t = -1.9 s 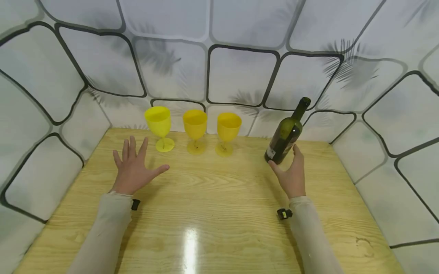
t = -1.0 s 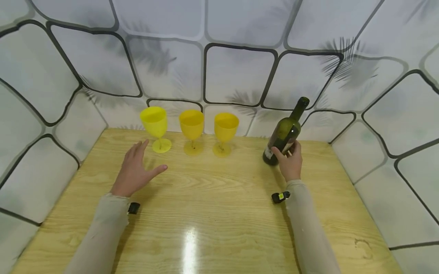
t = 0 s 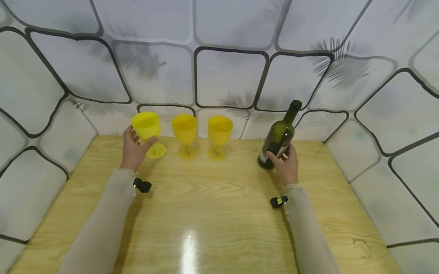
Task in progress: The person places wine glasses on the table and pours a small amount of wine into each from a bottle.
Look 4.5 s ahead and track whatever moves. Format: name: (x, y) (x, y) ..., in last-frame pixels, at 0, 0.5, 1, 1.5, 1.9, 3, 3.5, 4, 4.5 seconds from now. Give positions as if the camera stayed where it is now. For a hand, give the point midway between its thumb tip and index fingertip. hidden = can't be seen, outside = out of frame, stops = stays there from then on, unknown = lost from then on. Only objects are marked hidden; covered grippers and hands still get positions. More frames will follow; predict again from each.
lemon-yellow plastic wine glass: (149, 132) (149, 133) (151, 143) (163, 152) (174, 158) (186, 164) (186, 163) (187, 163) (200, 167)
dark green wine bottle: (278, 139) (278, 139) (278, 139) (278, 140) (277, 142) (271, 148) (268, 151) stops
left hand: (144, 129) (149, 129) (151, 139) (164, 148) (175, 155) (188, 161) (187, 160) (187, 160) (201, 163)
right hand: (275, 146) (275, 145) (276, 146) (275, 146) (275, 147) (268, 153) (266, 154) (268, 149) (267, 149)

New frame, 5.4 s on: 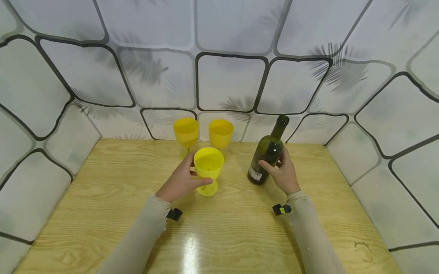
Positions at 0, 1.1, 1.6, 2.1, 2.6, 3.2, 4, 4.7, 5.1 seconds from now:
dark green wine bottle: (268, 155) (265, 157) (265, 159) (264, 162) (265, 162) (264, 163) (263, 163) (255, 166) (256, 165)
right hand: (267, 152) (265, 155) (263, 156) (258, 160) (258, 159) (258, 160) (257, 159) (248, 166) (251, 163)

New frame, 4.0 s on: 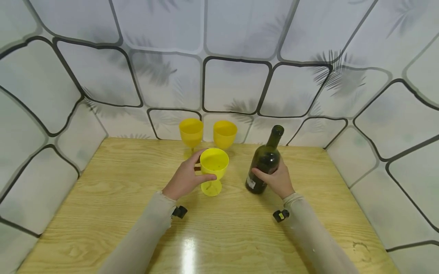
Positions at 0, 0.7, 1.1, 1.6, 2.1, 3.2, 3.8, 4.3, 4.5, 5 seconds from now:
right hand: (259, 160) (251, 166) (253, 163) (254, 163) (255, 161) (257, 162) (257, 161) stops

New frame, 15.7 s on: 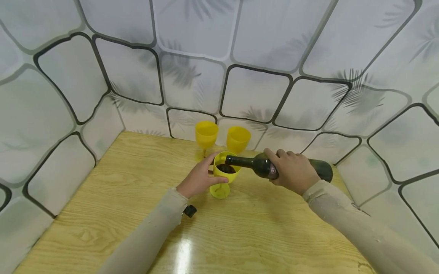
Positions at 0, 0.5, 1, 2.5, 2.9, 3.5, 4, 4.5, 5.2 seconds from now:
dark green wine bottle: (279, 167) (277, 167) (273, 169) (259, 168) (266, 166) (278, 166) (284, 167) (287, 168) (287, 168)
right hand: (269, 168) (268, 168) (264, 171) (253, 164) (260, 162) (274, 161) (280, 162) (284, 161) (287, 164)

